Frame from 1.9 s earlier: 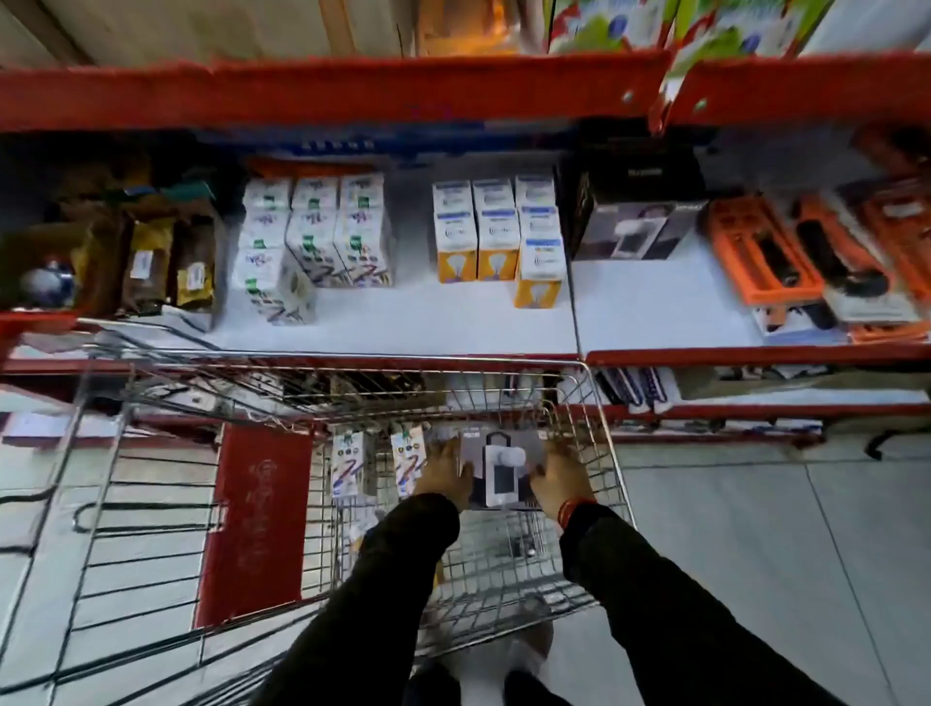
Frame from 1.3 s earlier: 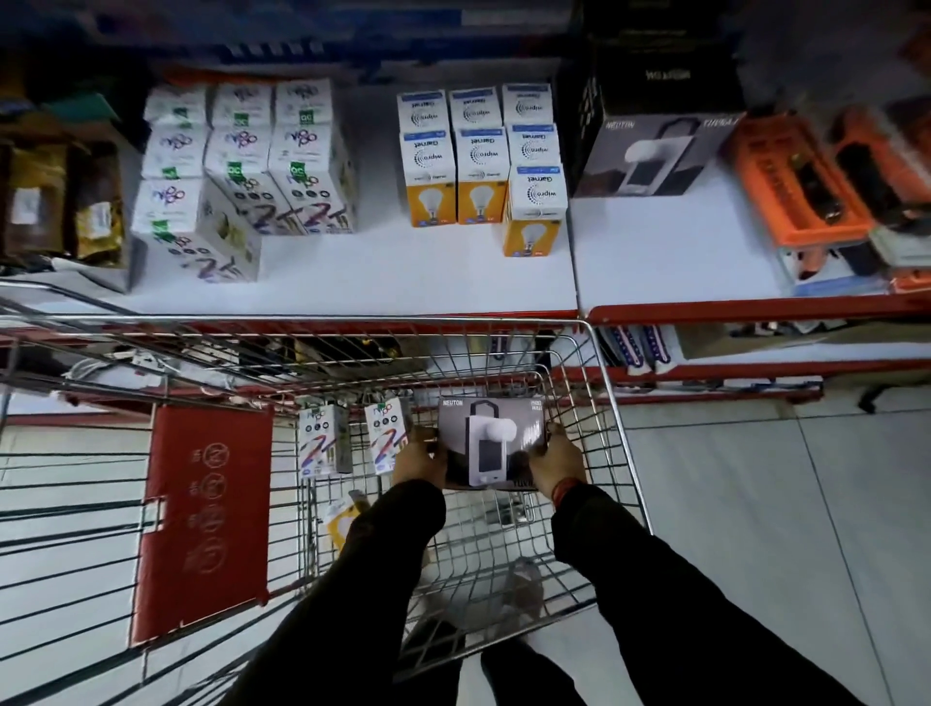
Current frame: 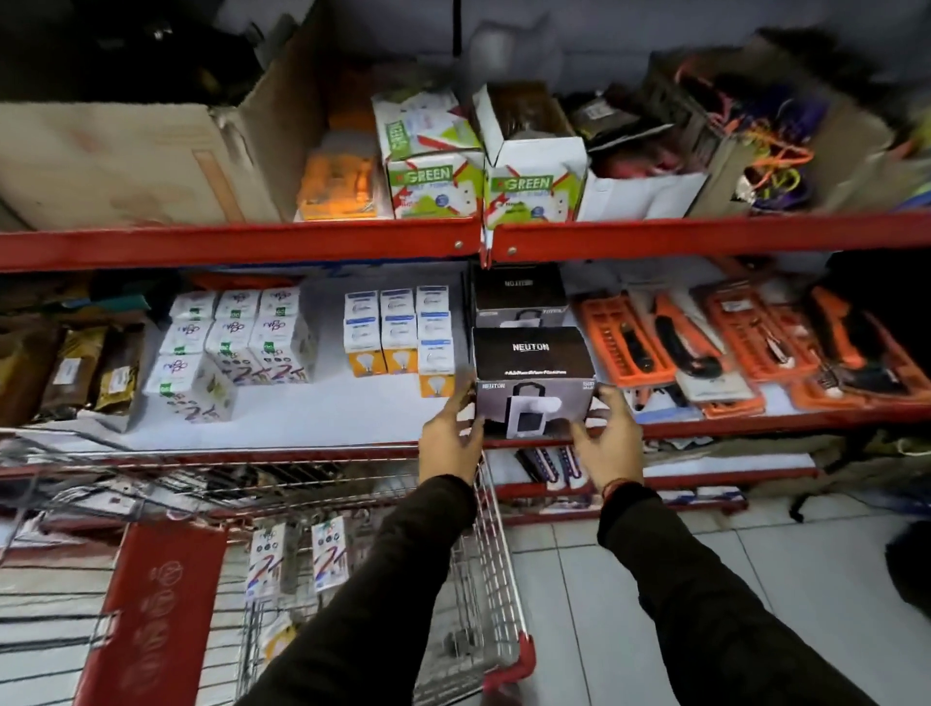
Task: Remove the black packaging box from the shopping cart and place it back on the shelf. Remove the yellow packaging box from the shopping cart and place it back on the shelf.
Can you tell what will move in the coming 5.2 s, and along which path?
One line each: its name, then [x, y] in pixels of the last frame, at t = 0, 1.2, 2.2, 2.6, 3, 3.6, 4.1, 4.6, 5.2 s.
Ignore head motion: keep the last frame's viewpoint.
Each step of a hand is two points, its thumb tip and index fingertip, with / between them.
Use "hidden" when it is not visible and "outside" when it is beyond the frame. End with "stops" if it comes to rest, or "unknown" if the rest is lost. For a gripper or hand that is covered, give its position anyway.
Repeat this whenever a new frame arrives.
black Neuton box: [532, 378] [555, 370] stops
yellow and white bulb box: [279, 636] [279, 636] [283, 643] [282, 635] [277, 600] [308, 403] [344, 381] [361, 383] [362, 380]
yellow and white bulb box: hidden hidden [318, 652] [347, 619] [347, 580] [385, 412] [391, 382] [403, 387] [402, 382]
left hand: [480, 421]/[471, 381] [375, 529]/[371, 507] [291, 632]/[273, 661] [288, 634]/[277, 652] [290, 599]/[262, 612] [330, 433]/[287, 416] [361, 403]/[325, 391] [366, 406]/[341, 397] [323, 427]/[312, 414]
right hand: [573, 420]/[589, 393] [450, 515]/[451, 487] [304, 677]/[353, 625] [335, 651]/[372, 606] [323, 619]/[373, 569] [362, 447]/[410, 418] [370, 403]/[410, 390] [381, 412]/[420, 395] [378, 436]/[400, 424]

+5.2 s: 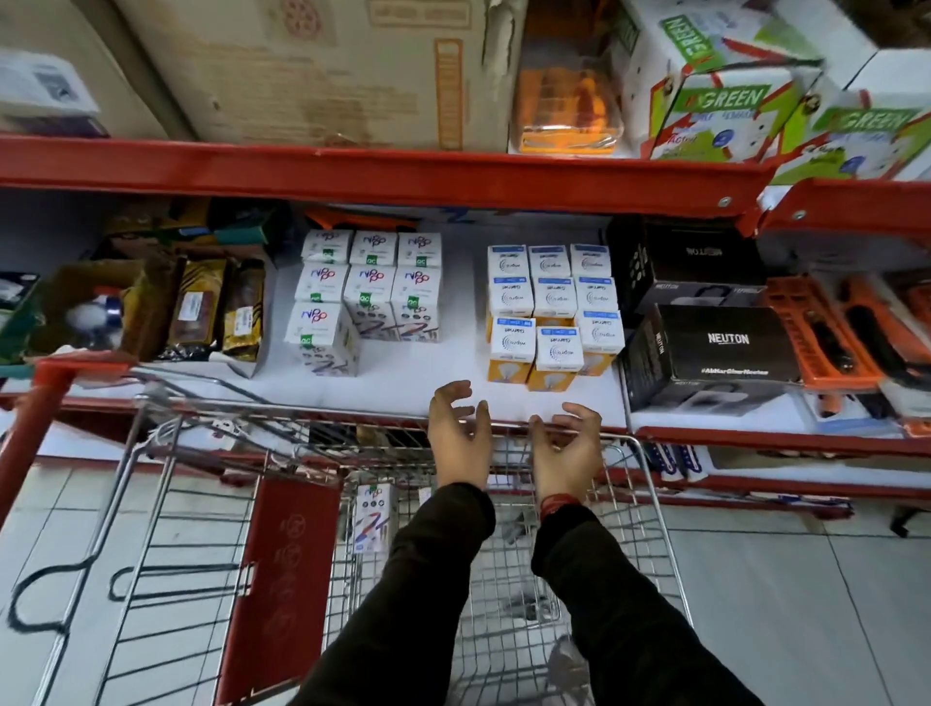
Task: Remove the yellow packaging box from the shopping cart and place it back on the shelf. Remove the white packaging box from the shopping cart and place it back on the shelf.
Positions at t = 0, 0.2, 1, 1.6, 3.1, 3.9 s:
white Nippo box: [371, 517] [371, 517] [372, 507] [376, 513] [368, 348] [365, 338]
white Nippo box: hidden hidden [433, 509] [434, 519] [428, 354] [415, 343]
left hand: [481, 404]/[469, 387] [435, 460]/[429, 445] [390, 527]/[365, 513] [395, 538]/[347, 517] [394, 383]/[342, 372] [357, 389]/[333, 380]
right hand: [536, 419]/[562, 408] [485, 476]/[501, 465] [422, 533]/[458, 516] [415, 552]/[457, 523] [403, 391]/[460, 358] [445, 390]/[457, 383]

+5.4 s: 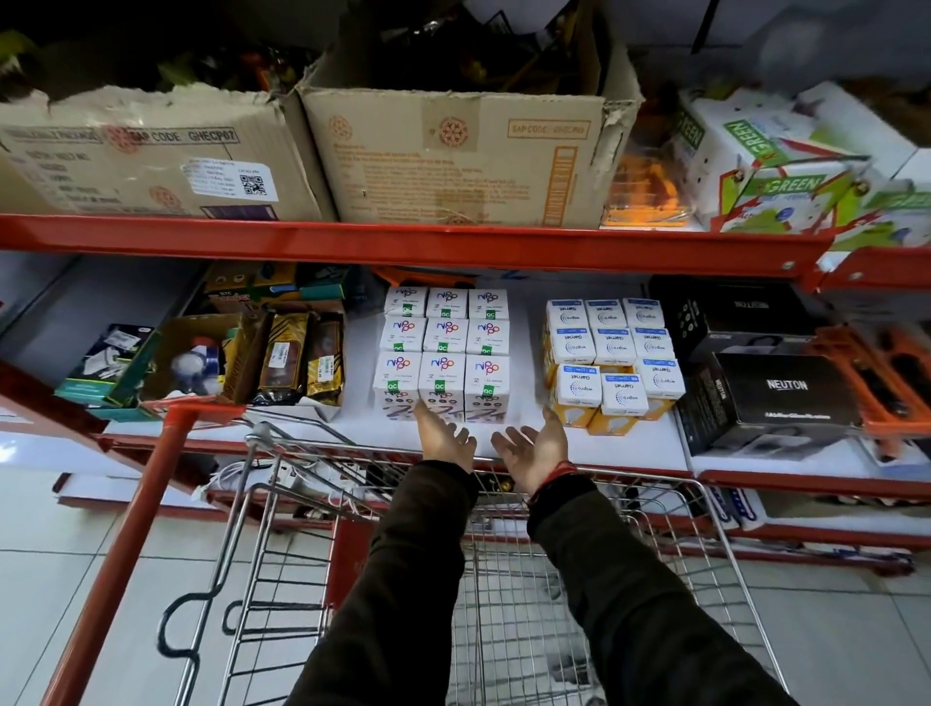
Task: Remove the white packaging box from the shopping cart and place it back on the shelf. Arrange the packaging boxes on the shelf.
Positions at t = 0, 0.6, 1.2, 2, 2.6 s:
black Neuton box: [770, 403] [770, 403] [770, 403] [770, 403] [763, 383]
yellow and white bulb box: [618, 403] [618, 403] [622, 387] [632, 389] [632, 389]
left hand: [424, 397]/[440, 414] [553, 391]/[578, 405] [554, 376]/[583, 392] [722, 408]/[706, 419] [747, 406]/[725, 397]
right hand: [538, 401]/[514, 423] [667, 426]/[619, 436] [643, 405]/[625, 405] [852, 444]/[825, 442] [830, 410]/[828, 422]

